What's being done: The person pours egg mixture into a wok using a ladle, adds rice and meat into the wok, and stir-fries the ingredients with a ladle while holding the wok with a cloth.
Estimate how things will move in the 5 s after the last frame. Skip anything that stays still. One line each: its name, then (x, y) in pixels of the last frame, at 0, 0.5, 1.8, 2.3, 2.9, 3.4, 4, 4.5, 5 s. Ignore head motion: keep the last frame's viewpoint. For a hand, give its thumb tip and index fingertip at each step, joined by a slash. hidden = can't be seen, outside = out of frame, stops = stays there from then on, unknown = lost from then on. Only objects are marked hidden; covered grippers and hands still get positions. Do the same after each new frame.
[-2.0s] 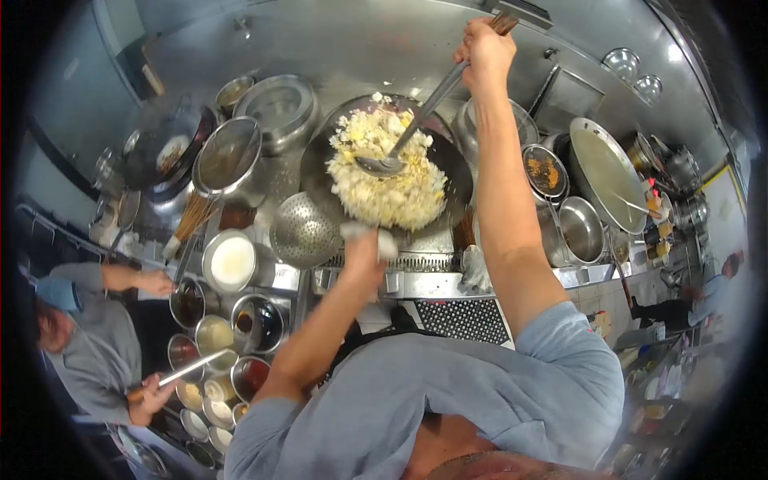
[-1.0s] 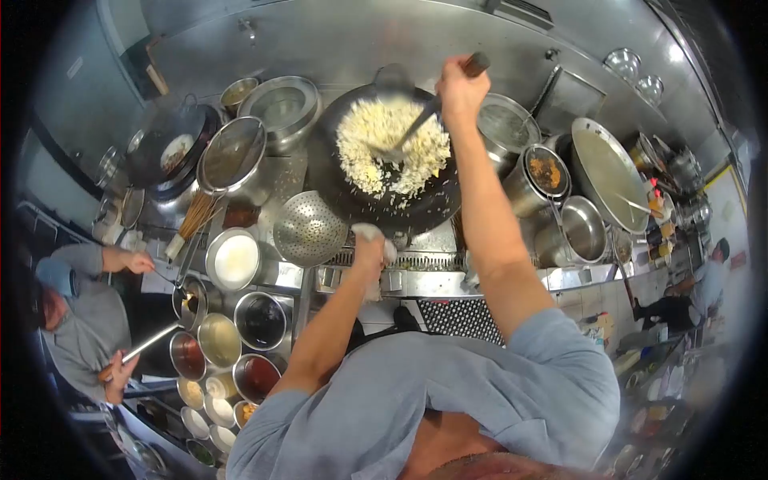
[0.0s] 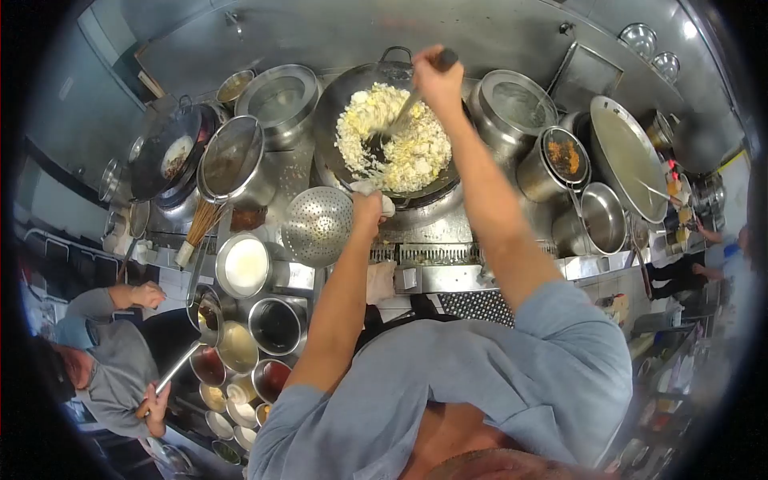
black wok: (389, 132) (392, 131) (391, 133) (397, 132) (400, 173) (395, 160) (395, 161) (390, 134) (394, 133)
metal ladle with wooden handle: (409, 104) (438, 118) (425, 95) (448, 114) (450, 95) (443, 122) (430, 110) (422, 139) (423, 88)
white cloth: (374, 198) (376, 197) (379, 199) (380, 198) (387, 269) (385, 217) (382, 249) (375, 198) (375, 198)
left hand: (378, 191)/(374, 192) (380, 191)/(370, 194) (383, 192)/(379, 192) (384, 191)/(382, 191) (393, 250)/(392, 245) (387, 214)/(391, 213) (391, 237)/(387, 227) (378, 190)/(375, 192) (379, 192)/(373, 193)
right hand: (419, 56)/(418, 55) (444, 54)/(444, 54) (426, 38)/(428, 34) (487, 70)/(486, 69) (491, 20)/(495, 18) (474, 27)/(476, 26) (465, 35)/(467, 35) (431, 101)/(432, 103) (433, 39)/(431, 42)

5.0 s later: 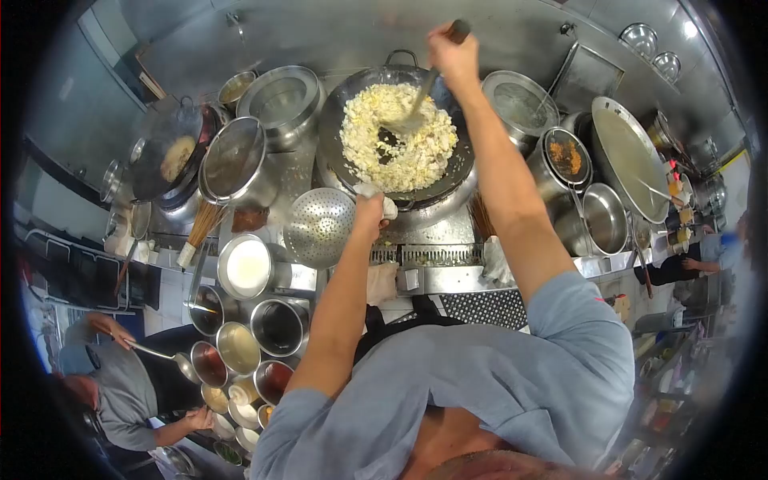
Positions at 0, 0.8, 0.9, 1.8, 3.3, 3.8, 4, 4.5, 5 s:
metal ladle with wooden handle: (425, 89) (421, 96) (458, 103) (409, 138) (430, 145) (430, 103) (421, 138) (446, 93) (422, 99)
white cloth: (377, 199) (381, 200) (380, 201) (383, 203) (386, 215) (376, 197) stops
left hand: (381, 193)/(375, 194) (384, 194)/(380, 194) (385, 192)/(381, 193) (386, 197)/(388, 196) (391, 213)/(393, 211) (381, 190)/(376, 191) stops
right hand: (435, 40)/(433, 43) (446, 40)/(445, 38) (470, 43)/(469, 39) (403, 86)/(404, 87) (456, 46)/(457, 42) (471, 42)/(471, 41) (435, 88)/(437, 91) (451, 37)/(450, 40) (437, 49)/(438, 50)

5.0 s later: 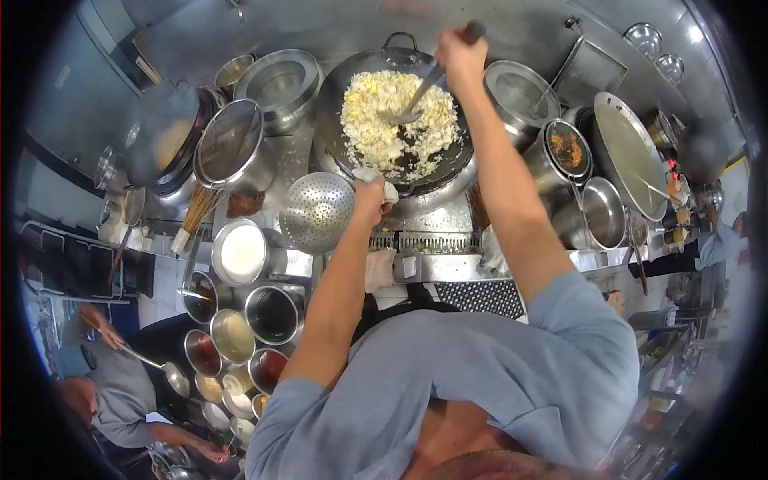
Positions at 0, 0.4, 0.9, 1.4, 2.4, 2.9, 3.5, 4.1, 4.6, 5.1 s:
black wok: (395, 119) (395, 119) (394, 119) (395, 120) (401, 120) (402, 119) (404, 164) (394, 137) (398, 139) (392, 120)
metal ladle with wooden handle: (427, 83) (407, 79) (392, 65) (424, 74) (455, 66) (455, 124) (455, 82) (432, 128) (444, 94) (432, 117)
white cloth: (378, 184) (379, 184) (378, 183) (379, 184) (381, 184) (384, 187) (388, 260) (385, 204) (386, 227) (378, 183)
left hand: (383, 177)/(375, 177) (383, 178)/(373, 177) (383, 175)/(369, 176) (387, 179)/(380, 180) (387, 179)/(377, 179) (387, 176)/(389, 179) (393, 239)/(394, 236) (391, 202)/(391, 195) (395, 221)/(387, 213) (386, 177)/(380, 177)
right hand: (445, 33)/(446, 34) (394, 28)/(394, 27) (379, 8)/(379, 5) (424, 20)/(423, 24) (487, 13)/(486, 11) (510, 86)/(512, 85) (499, 4)/(500, 5) (469, 36)/(472, 32) (478, 33)/(480, 30) (442, 76)/(442, 77)

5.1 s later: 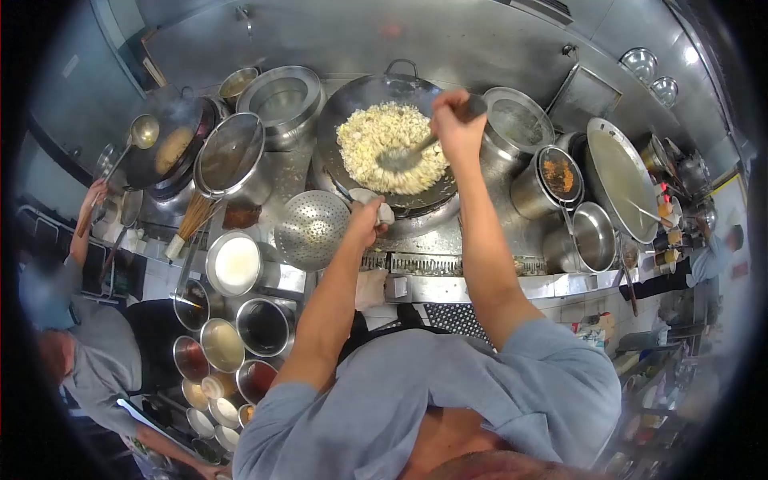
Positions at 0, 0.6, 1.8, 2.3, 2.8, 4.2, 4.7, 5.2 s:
black wok: (389, 143) (396, 144) (400, 143) (404, 179) (393, 158) (392, 143) stops
metal ladle with wooden handle: (427, 142) (448, 106) (488, 108) (447, 130) (421, 140) (425, 126) (416, 105) (443, 125)
white cloth: (373, 204) (374, 206) (377, 207) (392, 240) (380, 223) (375, 205) stops
left hand: (381, 198)/(375, 198) (380, 201)/(374, 202) (382, 202)/(378, 202) (393, 229)/(398, 227) (387, 222)/(390, 217) (383, 201)/(380, 203) (381, 201)/(374, 202) (380, 201)/(371, 203)
right hand: (439, 103)/(438, 103) (447, 57)/(446, 58) (544, 71)/(548, 69) (481, 57)/(483, 56) (437, 60)/(441, 59) (441, 88)/(440, 86) (427, 60)/(427, 60) (451, 75)/(452, 70)

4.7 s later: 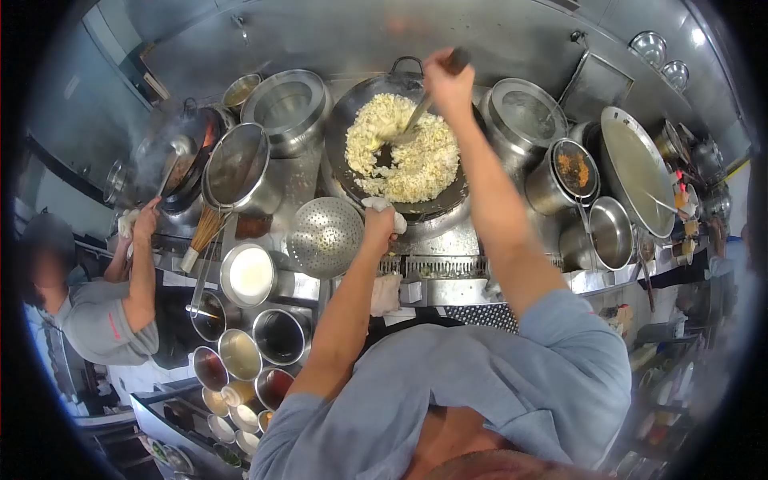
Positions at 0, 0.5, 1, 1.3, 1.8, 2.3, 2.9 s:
black wok: (401, 144) (400, 144) (402, 147) (411, 151) (405, 188) (399, 173) (405, 200)
metal ladle with wooden handle: (420, 109) (449, 129) (412, 98) (477, 103) (442, 132) (427, 169) (458, 128)
white cloth: (385, 211) (385, 211) (386, 211) (387, 214) (400, 251) (391, 233) (395, 293)
left hand: (391, 207)/(385, 208) (391, 207)/(382, 209) (394, 206)/(379, 209) (393, 207)/(389, 208) (403, 233)/(402, 228) (400, 230)/(404, 227) (409, 283)/(411, 277)
right hand: (428, 60)/(428, 60) (455, 74)/(456, 70) (390, 38)/(390, 39) (501, 29)/(503, 25) (457, 54)/(456, 56) (439, 80)/(441, 73) (479, 36)/(482, 33)

